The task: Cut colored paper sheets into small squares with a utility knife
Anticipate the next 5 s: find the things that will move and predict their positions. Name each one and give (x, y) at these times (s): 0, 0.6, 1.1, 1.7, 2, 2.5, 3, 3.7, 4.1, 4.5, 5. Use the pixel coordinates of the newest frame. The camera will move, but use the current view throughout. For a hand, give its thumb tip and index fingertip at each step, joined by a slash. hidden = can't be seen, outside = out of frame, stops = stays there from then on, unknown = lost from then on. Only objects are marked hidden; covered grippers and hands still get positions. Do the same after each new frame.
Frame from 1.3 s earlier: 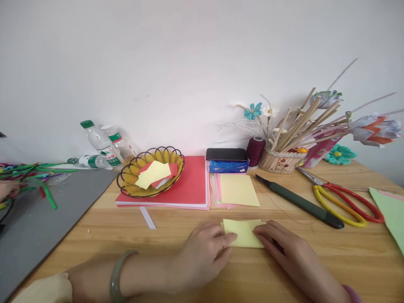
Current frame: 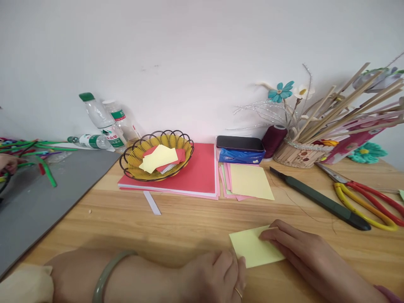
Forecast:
folded yellow paper square: (256, 247) (257, 247) (256, 245) (246, 206) (247, 205) (247, 205) (247, 205) (243, 222) stops
left hand: (246, 271)/(241, 261) (236, 250)/(240, 234) (228, 242)/(229, 240) (228, 203)/(221, 201) (225, 201)/(219, 201) (224, 200)/(219, 200) (224, 199)/(219, 201) (220, 223)/(218, 239) (221, 228)/(217, 238) (223, 226)/(233, 230) (222, 226)/(234, 229)
right hand: (275, 243)/(261, 247) (272, 242)/(260, 243) (272, 233)/(266, 212) (259, 197)/(260, 202) (261, 198)/(265, 204) (263, 198)/(264, 202) (263, 198)/(264, 202) (272, 233)/(259, 236) (275, 235)/(257, 233) (267, 231)/(255, 229) (263, 229)/(249, 223)

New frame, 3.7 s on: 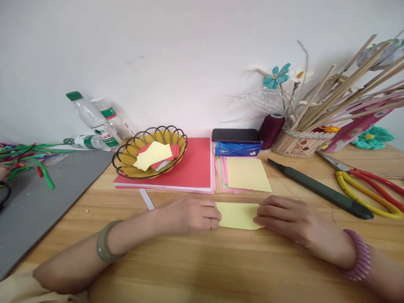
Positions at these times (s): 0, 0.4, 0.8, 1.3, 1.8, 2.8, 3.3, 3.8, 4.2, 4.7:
left hand: (214, 218)/(214, 233) (216, 222)/(212, 232) (219, 220)/(229, 223) (218, 220)/(231, 223) (219, 221)/(228, 220) (219, 221)/(227, 218) (217, 217)/(229, 220) (210, 226)/(223, 217) (205, 227)/(219, 217) (202, 228)/(218, 216)
right hand: (267, 226)/(254, 229) (271, 228)/(253, 226) (263, 223)/(251, 222) (259, 222)/(245, 216) (262, 220)/(246, 208) (262, 217)/(247, 201) (257, 218)/(246, 201) (258, 217)/(246, 202) (247, 224)/(238, 195) (254, 237)/(246, 200)

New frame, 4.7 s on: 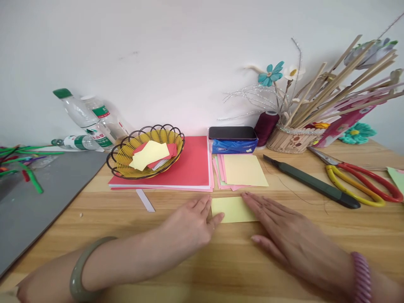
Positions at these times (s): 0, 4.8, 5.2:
folded yellow paper square: (234, 210) (243, 227) (243, 227)
dark green utility knife: (312, 183) (279, 241) (277, 236)
left hand: (201, 225)/(217, 212) (247, 242)/(235, 200) (246, 242)/(234, 199)
right hand: (253, 231)/(244, 196) (322, 280)/(273, 235) (324, 274)/(273, 227)

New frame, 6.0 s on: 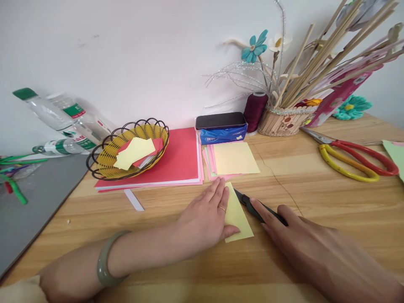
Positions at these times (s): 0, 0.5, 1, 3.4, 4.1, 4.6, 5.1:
folded yellow paper square: (236, 216) (236, 216) (233, 225) hidden hidden hidden hidden
dark green utility knife: (259, 210) (258, 199) (274, 154) (302, 159) (302, 159) (302, 159) (296, 153)
yellow paper square: (236, 158) (236, 158) (236, 158) (236, 158) (236, 158) (239, 160) (271, 168)
stack of small pink paper squares: (211, 162) (211, 162) (211, 162) (211, 162) (211, 162) (230, 156) (248, 151)
left hand: (240, 230)/(226, 189) (239, 231)/(230, 190) (222, 210)/(223, 200) (229, 213)/(243, 185) (240, 212)/(235, 175) (243, 166)/(221, 152) (283, 184)/(250, 160)
right hand: (296, 232)/(256, 200) (297, 216)/(256, 190) (286, 161)/(283, 147) unknown

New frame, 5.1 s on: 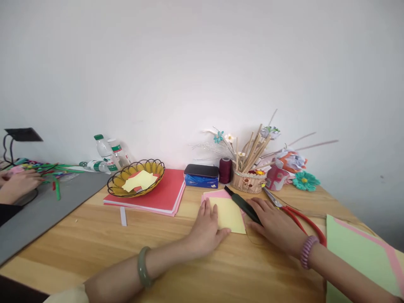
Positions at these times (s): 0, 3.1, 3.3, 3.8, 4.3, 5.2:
dark green utility knife: (244, 206) (261, 197) stops
yellow paper square: (227, 215) (249, 225) stops
stack of small pink paper squares: (215, 197) (205, 205) stops
stack of large green, pink and yellow sheets: (363, 263) outside outside outside outside (306, 234)
left hand: (230, 230)/(216, 205) outside/(367, 286) outside outside/(362, 241) outside/(395, 276) (265, 212)/(276, 207)
right hand: (249, 218)/(247, 205) outside outside outside outside (332, 236)/(328, 231)

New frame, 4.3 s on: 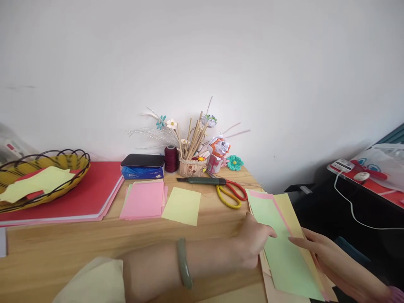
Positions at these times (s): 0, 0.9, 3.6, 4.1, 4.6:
stack of large green, pink and yellow sheets: (285, 244) (228, 202) hidden (258, 184) (253, 186)
scissors with red and yellow handles: (229, 191) (229, 191) (237, 193) (237, 191) (230, 191)
left hand: (277, 238)/(269, 219) (196, 194)/(205, 188) (248, 202)/(242, 181) (245, 200)/(245, 182) (227, 183)/(232, 178)
right hand: (288, 238)/(280, 229) (240, 203)/(240, 198) unknown

